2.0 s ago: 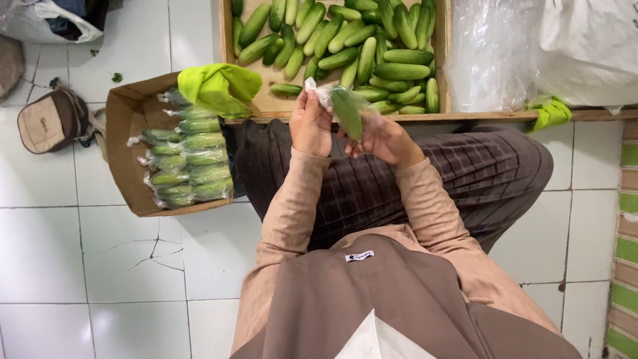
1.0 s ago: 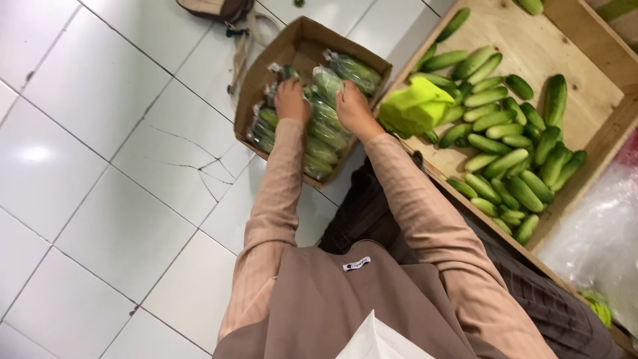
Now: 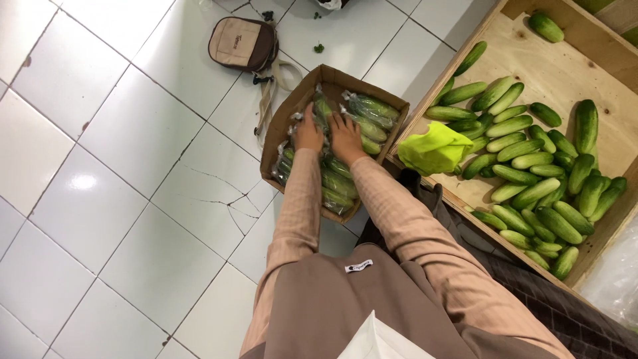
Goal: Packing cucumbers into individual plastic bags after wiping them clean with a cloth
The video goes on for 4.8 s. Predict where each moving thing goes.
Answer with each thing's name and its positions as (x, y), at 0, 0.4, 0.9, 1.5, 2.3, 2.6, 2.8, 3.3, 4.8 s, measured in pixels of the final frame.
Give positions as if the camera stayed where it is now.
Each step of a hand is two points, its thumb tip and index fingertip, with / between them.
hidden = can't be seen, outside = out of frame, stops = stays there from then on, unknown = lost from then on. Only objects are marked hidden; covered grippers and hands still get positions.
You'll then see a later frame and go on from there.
neon green cloth: (434, 149) (434, 149) (434, 149) (438, 146) (516, 253) (528, 254) (529, 253) (563, 257) (532, 262)
small cucumber: (447, 168) (447, 168) (447, 168) (446, 164) (445, 160) (442, 156) (439, 157) (530, 206) (525, 238)
left hand: (315, 127)/(308, 103) (318, 118)/(316, 122) (315, 118)/(307, 109) (400, 132)/(408, 126) (441, 152)/(444, 147) (433, 154)/(437, 143) (427, 161)/(428, 147) (516, 213)/(524, 193) (512, 237)/(528, 228)
right hand: (328, 136)/(329, 117) (330, 138)/(330, 119) (337, 138)/(334, 119) (456, 157)/(462, 157) (533, 255)/(537, 266) (546, 259)/(555, 260) (549, 255)/(559, 251) (593, 267)/(590, 279) (583, 252)/(557, 244)

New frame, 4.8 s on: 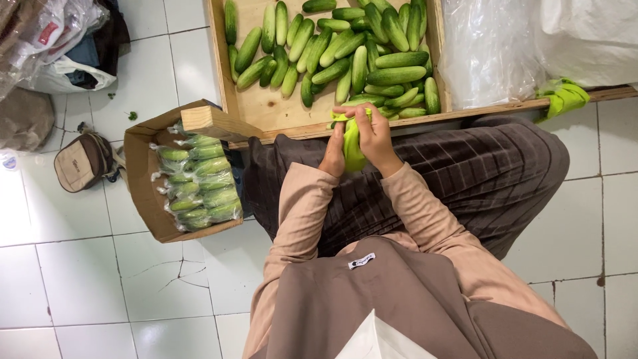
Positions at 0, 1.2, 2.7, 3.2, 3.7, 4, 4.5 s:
neon green cloth: (352, 140) (368, 110) (363, 123) (354, 127) (352, 141) (353, 141) (348, 137)
small cucumber: (346, 124) (354, 125) (355, 119) (347, 116) (348, 121) (346, 121) (333, 119)
left hand: (341, 130)/(352, 111) (367, 130)/(358, 116) (348, 124)/(366, 123) (347, 115)/(340, 114) (347, 118)/(359, 102) (348, 120)/(352, 102) (339, 114)/(329, 109)
right hand: (357, 105)/(344, 115) (372, 98)/(370, 105) (379, 106)/(363, 118) (366, 113)/(354, 127) (352, 122)/(341, 120) (358, 113)/(349, 122) (348, 113)/(341, 126)

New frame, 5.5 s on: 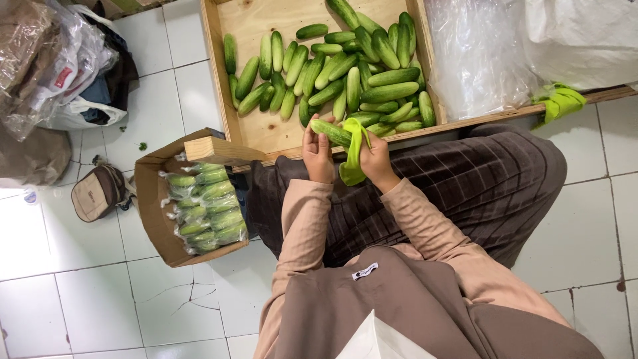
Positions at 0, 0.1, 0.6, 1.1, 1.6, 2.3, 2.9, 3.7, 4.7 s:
neon green cloth: (354, 150) (351, 151) (351, 155) (360, 152) (371, 144) (357, 136) (355, 142) (349, 157) (213, 163)
small cucumber: (332, 132) (331, 133) (342, 134) (353, 139) (365, 135) (353, 135) (349, 136) (330, 140) (250, 173)
left hand: (322, 133)/(313, 116) (325, 133)/(316, 119) (336, 134)/(336, 128) (359, 143)/(358, 123) (364, 143)/(368, 147) (354, 141)/(353, 143) (360, 146)/(337, 135) (326, 139)/(329, 128) (260, 162)/(253, 161)
right hand: (359, 130)/(350, 143) (356, 132)/(345, 139) (361, 136)/(352, 142) (366, 131)/(357, 132) (389, 121)/(376, 126) (369, 132)/(354, 135) (356, 133)/(350, 127) (345, 140)/(339, 143) (221, 177)/(200, 154)

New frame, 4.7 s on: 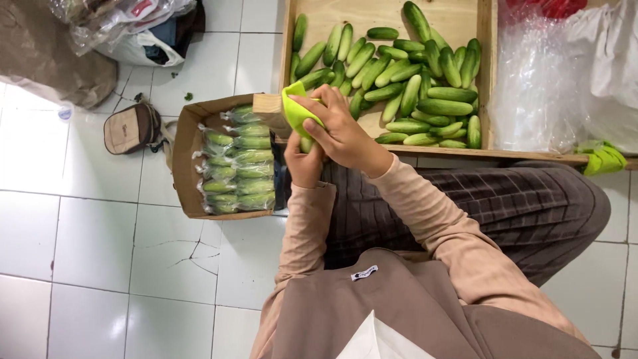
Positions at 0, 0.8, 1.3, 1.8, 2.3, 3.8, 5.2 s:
neon green cloth: (298, 110) (270, 115) stops
small cucumber: (306, 141) (258, 148) (408, 139) (484, 153) (490, 152) (499, 136) (496, 150)
clear plastic bag: hidden hidden hidden hidden (466, 118) (443, 132) (430, 139)
left hand: (318, 132)/(312, 129) (259, 135)/(247, 134) (420, 132)/(417, 133) (474, 128)/(476, 115) (469, 120)/(467, 112) (408, 134)/(416, 130) (435, 141)/(421, 140)
right hand: (305, 124)/(288, 98) (296, 83)/(296, 74) (415, 139)/(398, 133) (496, 148)/(479, 155) (503, 146)/(484, 154) (476, 129)/(487, 129) (491, 152)/(500, 140)

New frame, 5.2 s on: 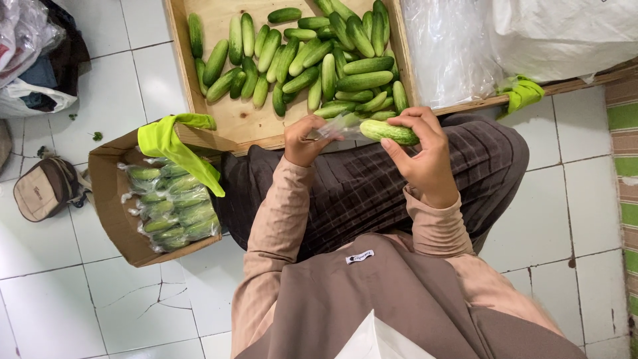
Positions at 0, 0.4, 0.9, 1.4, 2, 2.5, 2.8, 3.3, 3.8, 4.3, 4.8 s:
small cucumber: (389, 132) (357, 132) (340, 140) (342, 143) (345, 151) (349, 166) (346, 167) (345, 177) (338, 186) (341, 183) (339, 163)
clear plastic bag: (337, 129) (345, 133) (338, 137) (339, 137) (345, 144) (362, 142) (351, 134) (363, 148) (349, 150) (355, 157) (358, 139)
left hand: (342, 129)/(329, 131) (342, 127)/(348, 122) (327, 123)/(343, 123) (324, 125)/(341, 120) (327, 131)/(348, 122) (367, 150)/(366, 158) (348, 132)/(347, 154) (374, 160)/(364, 163) (345, 142)/(347, 161) (358, 143)/(358, 162) (356, 142)/(348, 159)
right hand: (385, 135)/(391, 121) (355, 136)/(364, 116) (344, 139)/(340, 132) (339, 147)/(339, 129) (355, 138)/(354, 140) (393, 120)/(386, 120) (346, 154)/(355, 106) (391, 103)/(369, 116) (342, 135)/(332, 142) (394, 108)/(383, 121) (350, 143)/(348, 123)

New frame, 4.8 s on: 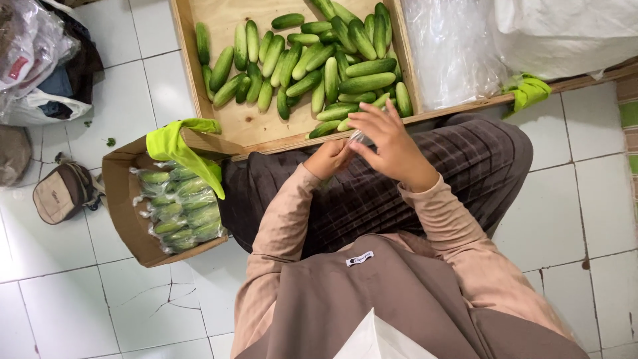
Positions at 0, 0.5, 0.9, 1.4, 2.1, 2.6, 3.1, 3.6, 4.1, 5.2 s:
small cucumber: (339, 165) (355, 161) (372, 157) (401, 151) (367, 124) (370, 123) (372, 141) (374, 152) (377, 163) (372, 175)
clear plastic bag: (356, 141) (361, 161) (366, 138) (398, 148) (363, 122) (363, 123) (363, 136) (369, 147) (371, 154) (375, 158)
left hand: (355, 144)/(348, 160) (355, 161)/(344, 169) (358, 145)/(343, 150) (410, 133)/(402, 135) (356, 110)/(353, 114) (351, 123)/(348, 127) (367, 142)/(364, 138) (370, 147)/(365, 143) (366, 151)/(364, 146) (375, 154)/(373, 138)
right hand: (347, 145)/(345, 125) (373, 162)/(374, 160) (391, 129)/(383, 138) (367, 123)/(355, 131) (348, 123)/(347, 130) (349, 136)/(352, 133) (368, 135)/(371, 136) (370, 141)/(371, 142) (369, 151)/(373, 151) (386, 135)/(384, 142)

